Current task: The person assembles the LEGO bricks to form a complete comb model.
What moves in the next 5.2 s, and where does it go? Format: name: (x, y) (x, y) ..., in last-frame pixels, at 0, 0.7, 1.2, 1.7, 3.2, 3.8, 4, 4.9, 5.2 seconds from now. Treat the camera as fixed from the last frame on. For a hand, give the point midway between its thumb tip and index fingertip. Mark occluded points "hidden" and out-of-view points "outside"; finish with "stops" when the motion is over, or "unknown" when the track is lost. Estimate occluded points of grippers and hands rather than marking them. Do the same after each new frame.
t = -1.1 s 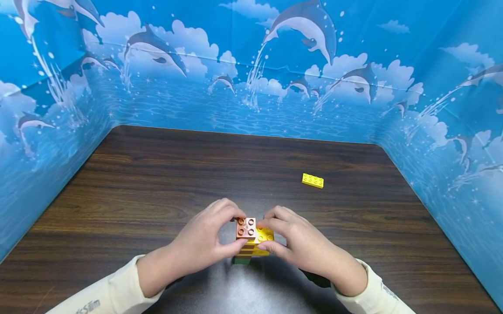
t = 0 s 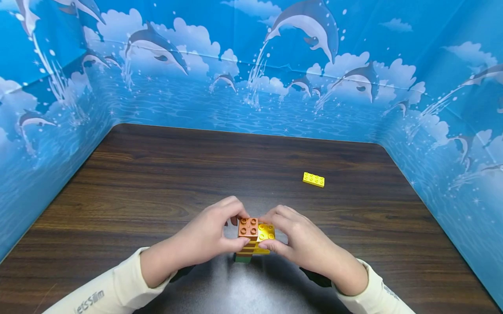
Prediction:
flat yellow 2x4 LEGO plate: (314, 180) (314, 180) (314, 180) (314, 180) (313, 179) (310, 176) (307, 174) (279, 180) (276, 185)
right hand: (252, 235) (246, 230) (253, 224) (277, 184) (309, 179) (306, 177) (302, 174) (272, 182) (269, 189)

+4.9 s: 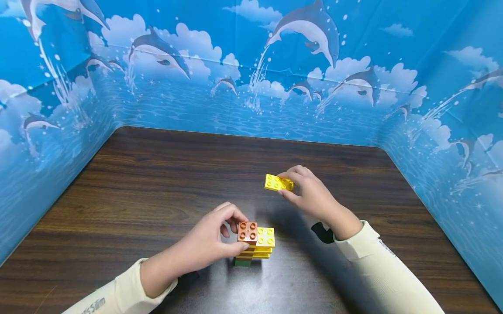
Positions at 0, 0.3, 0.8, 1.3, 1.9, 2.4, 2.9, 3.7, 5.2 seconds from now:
flat yellow 2x4 LEGO plate: (279, 183) (276, 188) (271, 203) (265, 221) (259, 228) stops
right hand: (273, 186) (270, 192) (265, 207) (259, 225) (252, 231) stops

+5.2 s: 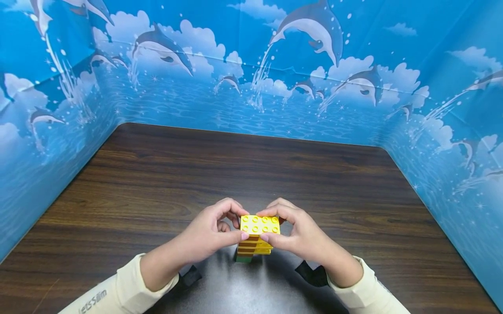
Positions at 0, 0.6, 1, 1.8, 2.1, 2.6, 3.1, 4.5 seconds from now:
orange-brown square LEGO brick: (252, 236) (252, 236) (252, 236) (252, 236) (252, 236) (252, 236) (251, 237) (255, 197)
flat yellow 2x4 LEGO plate: (260, 225) (260, 223) (260, 223) (260, 223) (260, 223) (260, 223) (260, 223) (262, 186)
yellow and orange LEGO comb with green base: (252, 248) (252, 248) (252, 248) (252, 248) (252, 248) (252, 248) (254, 247) (255, 224)
left hand: (242, 226) (241, 226) (239, 223) (228, 236) (232, 241) (237, 244) (236, 245) (240, 224)
right hand: (253, 227) (254, 225) (268, 217) (271, 234) (265, 241) (258, 244) (256, 247) (256, 226)

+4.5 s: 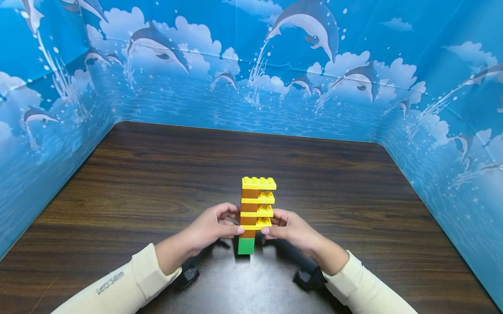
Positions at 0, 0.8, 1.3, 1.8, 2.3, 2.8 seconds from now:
orange-brown square LEGO brick: (251, 194) (248, 176) (250, 173) stops
flat yellow 2x4 LEGO plate: (259, 183) (255, 169) stops
yellow and orange LEGO comb with green base: (251, 221) (251, 205) (252, 200) (252, 198) stops
left hand: (237, 221) (237, 205) (238, 201) (239, 198) (240, 195) (240, 193)
right hand: (254, 223) (254, 206) (256, 200) (257, 195) stops

